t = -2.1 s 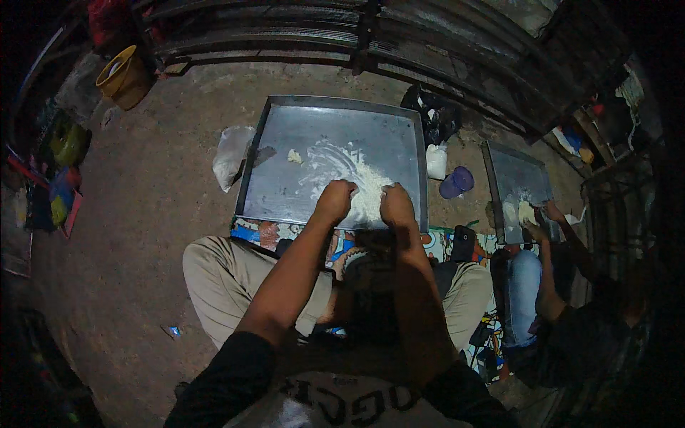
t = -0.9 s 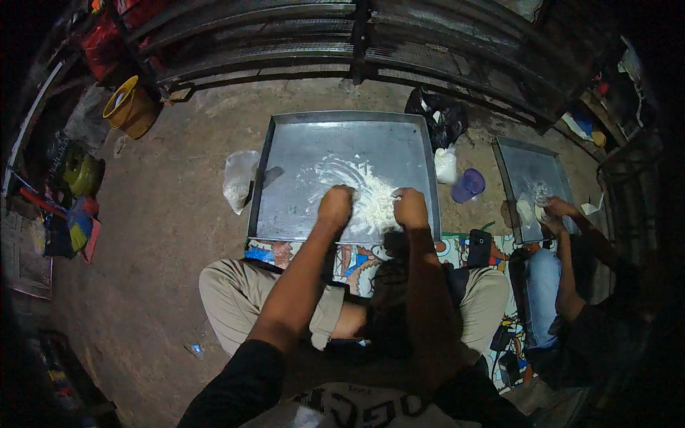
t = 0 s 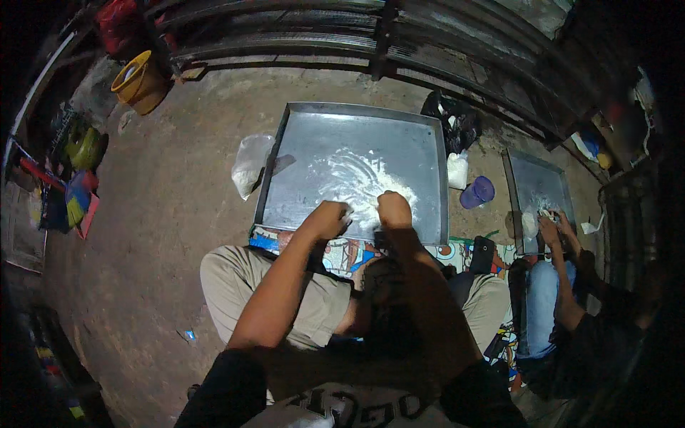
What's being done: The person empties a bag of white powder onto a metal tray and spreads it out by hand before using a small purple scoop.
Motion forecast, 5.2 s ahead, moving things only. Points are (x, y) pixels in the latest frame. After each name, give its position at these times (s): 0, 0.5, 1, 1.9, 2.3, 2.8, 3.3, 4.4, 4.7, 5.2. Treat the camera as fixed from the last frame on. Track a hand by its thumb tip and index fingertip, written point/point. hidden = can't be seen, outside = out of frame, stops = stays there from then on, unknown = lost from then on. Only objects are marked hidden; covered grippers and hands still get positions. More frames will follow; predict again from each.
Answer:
pile of white flour: (367, 201) (374, 206) (388, 200) (389, 203) (390, 203) (387, 195) (386, 202) (393, 204) (385, 198) (386, 197)
left hand: (348, 220)/(350, 211) (359, 211)/(357, 201) (368, 214)/(374, 204) (376, 210)/(377, 203) (387, 214)/(382, 215) (359, 209)/(369, 195) (378, 217)/(380, 209) (372, 224)/(378, 214) (356, 213)/(355, 206) (357, 211)/(354, 204)
right hand: (378, 206)/(382, 204) (389, 200)/(392, 193) (406, 212)/(409, 205) (412, 205)/(412, 199) (412, 211)/(407, 205) (383, 228)/(383, 220) (392, 220)/(399, 208) (403, 217)/(407, 213) (385, 242)/(392, 236) (365, 228)/(367, 226)

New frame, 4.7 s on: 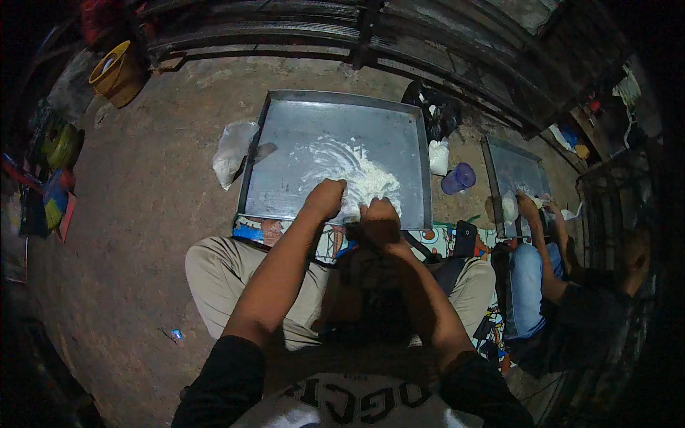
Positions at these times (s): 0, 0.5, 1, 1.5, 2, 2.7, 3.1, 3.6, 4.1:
pile of white flour: (369, 185) (370, 185) (378, 187) (373, 181) (381, 182) (372, 188) (370, 182) (378, 177) (379, 174)
left hand: (341, 200)/(340, 193) (342, 198)/(339, 192) (351, 211)/(356, 196) (358, 187)/(367, 189) (365, 188)/(373, 169) (365, 173)/(364, 172) (353, 183)/(356, 177) (369, 179)/(372, 174) (359, 176)/(361, 173)
right hand: (370, 229)/(377, 223) (349, 216)/(351, 214) (400, 178)/(402, 177) (399, 187)/(401, 185) (388, 191)/(390, 190) (383, 181)/(394, 179) (368, 199)/(392, 187) (392, 176)/(403, 169) (383, 189)/(390, 180)

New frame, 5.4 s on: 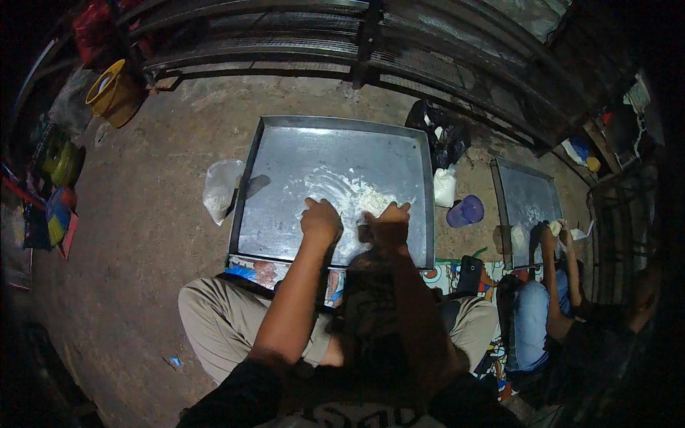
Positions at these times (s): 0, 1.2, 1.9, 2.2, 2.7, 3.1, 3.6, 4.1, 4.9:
pile of white flour: (370, 203) (362, 216) (352, 221) (350, 221) (350, 225) (362, 225) (361, 226) (338, 221) (350, 223)
left hand: (329, 219)/(321, 208) (327, 220)/(324, 215) (315, 230)/(311, 224) (318, 233)/(311, 227) (324, 230)/(318, 224) (317, 220)/(311, 210) (349, 213)/(342, 202) (297, 201)/(297, 195) (328, 213)/(333, 206)
right hand: (369, 213)/(388, 210) (371, 218)/(384, 215) (352, 220)/(355, 208) (366, 211)/(367, 208) (366, 212)/(371, 212) (385, 212)/(388, 206) (372, 210)/(375, 202) (363, 205)/(364, 200) (367, 200)/(368, 196)

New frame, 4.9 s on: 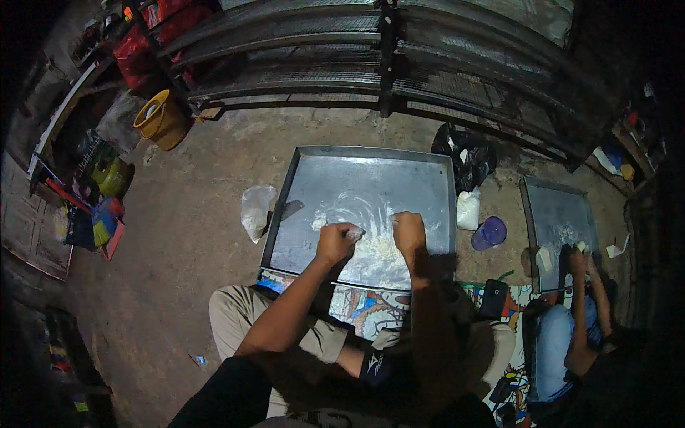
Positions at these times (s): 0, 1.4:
left hand: (356, 236)/(361, 230) (348, 241)/(344, 238)
right hand: (394, 224)/(395, 221) (372, 253)/(381, 241)

